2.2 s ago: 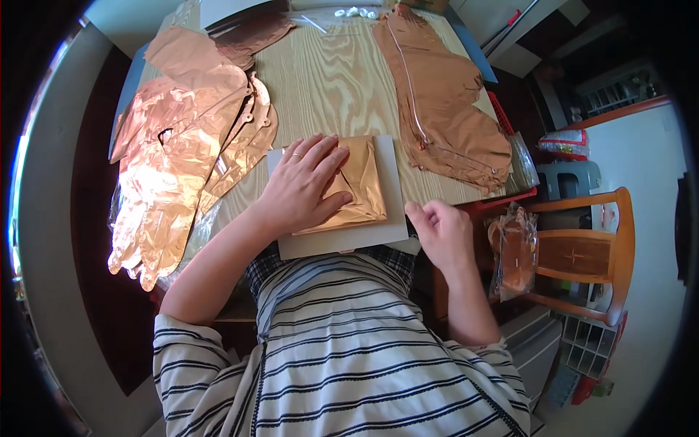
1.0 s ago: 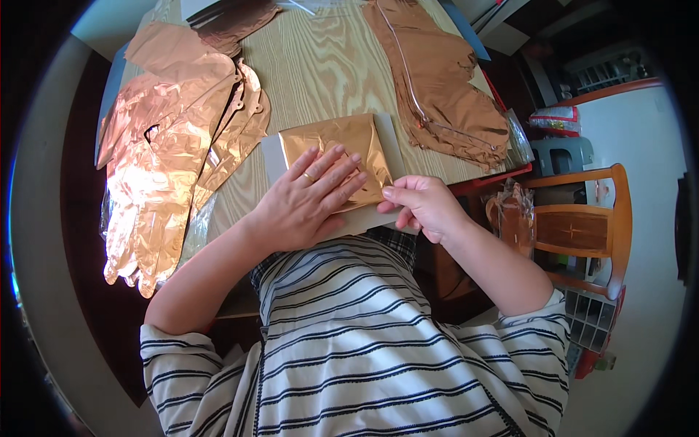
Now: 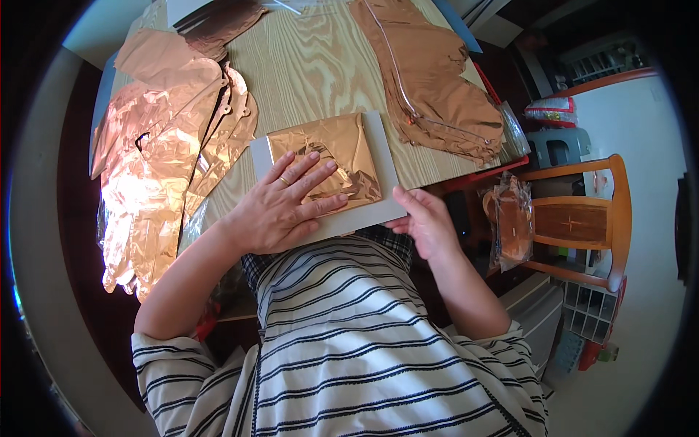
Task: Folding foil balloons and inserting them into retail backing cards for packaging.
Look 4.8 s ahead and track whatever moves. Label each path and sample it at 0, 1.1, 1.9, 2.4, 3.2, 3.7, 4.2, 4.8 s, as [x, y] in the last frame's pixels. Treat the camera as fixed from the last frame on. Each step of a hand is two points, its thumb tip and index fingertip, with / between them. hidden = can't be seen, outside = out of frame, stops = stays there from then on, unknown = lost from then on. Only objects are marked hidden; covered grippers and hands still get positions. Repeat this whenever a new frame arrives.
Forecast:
left hand: [313, 224]/[347, 196] [355, 152]/[338, 109] [313, 132]/[306, 124] [308, 133]/[303, 132] [307, 122]/[284, 117] [332, 171]/[310, 128] [327, 185]/[306, 127] [323, 190]/[302, 131]
right hand: [394, 189]/[393, 204] [371, 204]/[366, 203] [380, 200]/[376, 198] [385, 200]/[380, 198] [379, 183]/[375, 187] [378, 180]/[377, 186] [319, 166]/[328, 119] [314, 162]/[323, 114]

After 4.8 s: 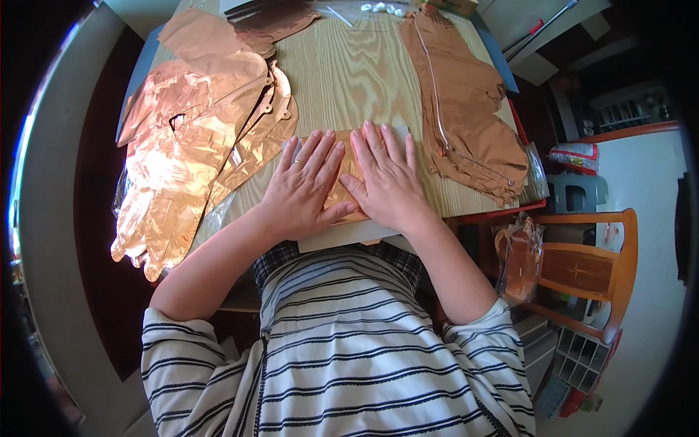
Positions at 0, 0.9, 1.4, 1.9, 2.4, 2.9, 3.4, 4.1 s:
left hand: [349, 205]/[338, 144] [310, 234]/[311, 205] [316, 230]/[306, 185] [316, 224]/[317, 207] [311, 225]/[324, 201] [308, 219]/[317, 201] [307, 218]/[322, 196] [305, 208]/[312, 192]

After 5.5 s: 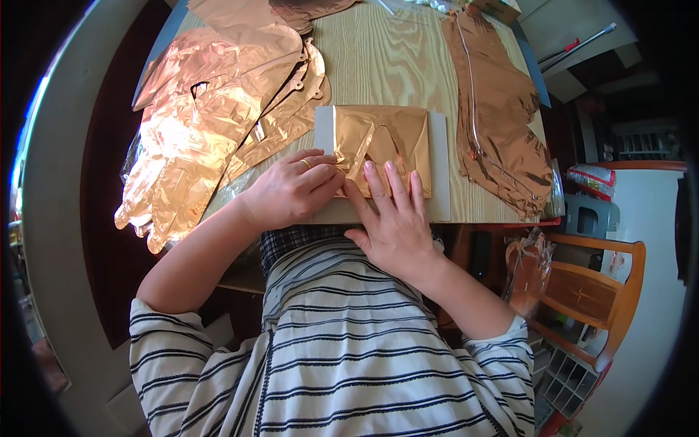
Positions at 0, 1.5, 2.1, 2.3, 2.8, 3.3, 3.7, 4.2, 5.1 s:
folded rose-gold foil balloon: [382, 151] [382, 154] [389, 169] [390, 170] [389, 170] [391, 174] [388, 182] [387, 186] [391, 177]
gray-white cardboard backing card: [382, 164] [382, 164] [392, 182] [393, 182] [390, 182] [393, 186] [393, 192] [389, 197] [395, 190]
left hand: [323, 197]/[340, 175] [334, 196]/[348, 163] [338, 211]/[352, 177] [337, 212]/[353, 177] [337, 211]/[352, 178] [366, 156]/[359, 117] [364, 140]/[358, 135] [387, 139]/[362, 145] [356, 134]/[348, 122]
right hand: [348, 235]/[347, 181] [395, 238]/[412, 209] [417, 227]/[415, 227] [407, 215]/[392, 210] [389, 208]/[388, 203] [394, 217]/[396, 211] [397, 225]/[397, 217] [398, 228]/[395, 218] [399, 216]/[394, 211]

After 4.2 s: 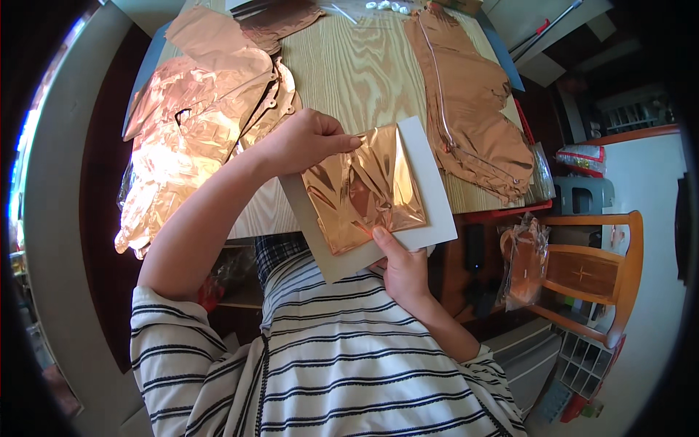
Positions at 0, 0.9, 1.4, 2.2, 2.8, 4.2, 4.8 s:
folded rose-gold foil balloon: [364, 189] [368, 180] [363, 171] [355, 169] [356, 171] [355, 180] [354, 178]
gray-white cardboard backing card: [369, 199] [374, 193] [367, 183] [365, 182] [364, 181] [351, 194] [429, 217]
left hand: [358, 144]/[336, 153] [331, 143]/[323, 133] [356, 178]/[349, 142] [357, 208]/[350, 141] unknown
right hand: [379, 227]/[376, 219] [379, 216]/[375, 212] [366, 205]/[363, 204] [358, 173]/[365, 145] [361, 166]/[369, 120] [404, 231]/[397, 234] [482, 243]/[477, 241]

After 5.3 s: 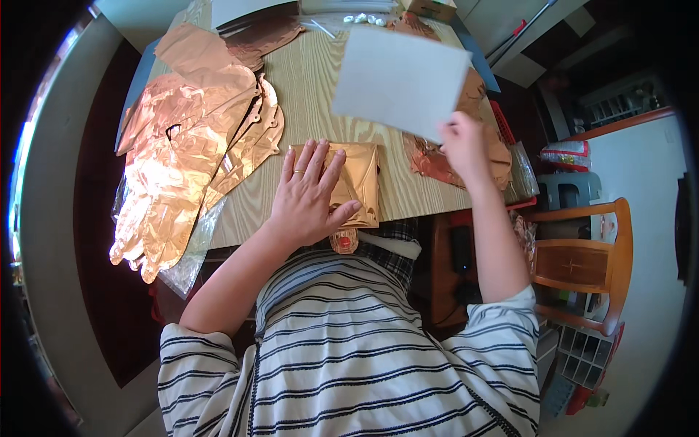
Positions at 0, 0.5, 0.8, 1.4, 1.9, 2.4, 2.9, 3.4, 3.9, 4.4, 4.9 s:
folded rose-gold foil balloon: [335, 185] [335, 185] [333, 183] [338, 167] [346, 177] [340, 180] [338, 179] [340, 175] [336, 177] [331, 180] [330, 183]
gray-white cardboard backing card: [400, 84] [324, 157] [324, 157] [324, 157] [324, 157] [324, 157] [335, 175] [340, 176] [322, 190] stops
left hand: [356, 204]/[338, 150] [354, 199]/[337, 149] [320, 163]/[320, 125] [297, 134]/[306, 120] [342, 187]/[338, 142] [337, 166]/[342, 132] [323, 152]/[318, 130] [317, 150]/[316, 132] [315, 149]/[317, 127] [310, 151]/[312, 130] [298, 148]/[298, 133]
right hand: [442, 128]/[443, 128] [390, 163]/[401, 159] [358, 143]/[359, 133] [352, 130]/[348, 108] [363, 143]/[369, 127] [366, 225]/[360, 206] [368, 220]/[361, 197] [393, 143]/[388, 135] [361, 130]/[364, 132] [358, 134]/[362, 138] [357, 135]/[361, 142]

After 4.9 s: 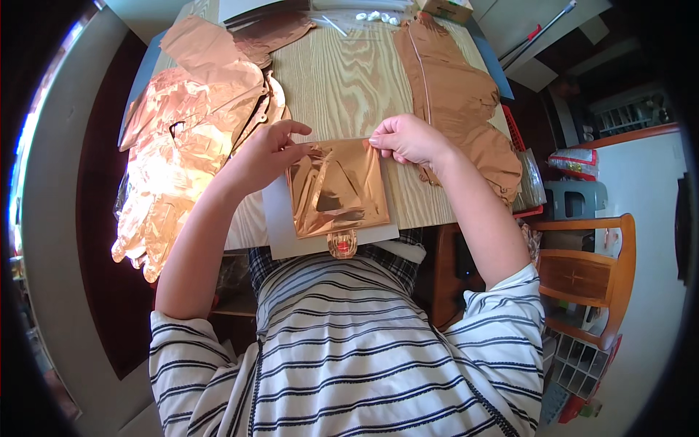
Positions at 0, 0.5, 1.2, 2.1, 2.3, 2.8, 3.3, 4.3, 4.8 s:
folded rose-gold foil balloon: [337, 187] [332, 189] [335, 191] [326, 187] [328, 186] [331, 187] [332, 193] [351, 176] [352, 176]
left hand: [306, 151]/[307, 134] [291, 152]/[287, 138] [313, 170]/[314, 159] [349, 146]/[342, 144] [324, 144]/[315, 148] [297, 144]/[288, 148] [296, 159]/[283, 148] [344, 174]/[343, 141] [343, 182]/[344, 142]
right hand: [367, 138]/[371, 146] [362, 143]/[370, 147] [367, 142]/[371, 144] [363, 140]/[366, 139] [365, 139]/[368, 142] [369, 140]/[373, 145] [365, 145]/[369, 148] [389, 214]/[380, 188] [381, 223]/[378, 194]

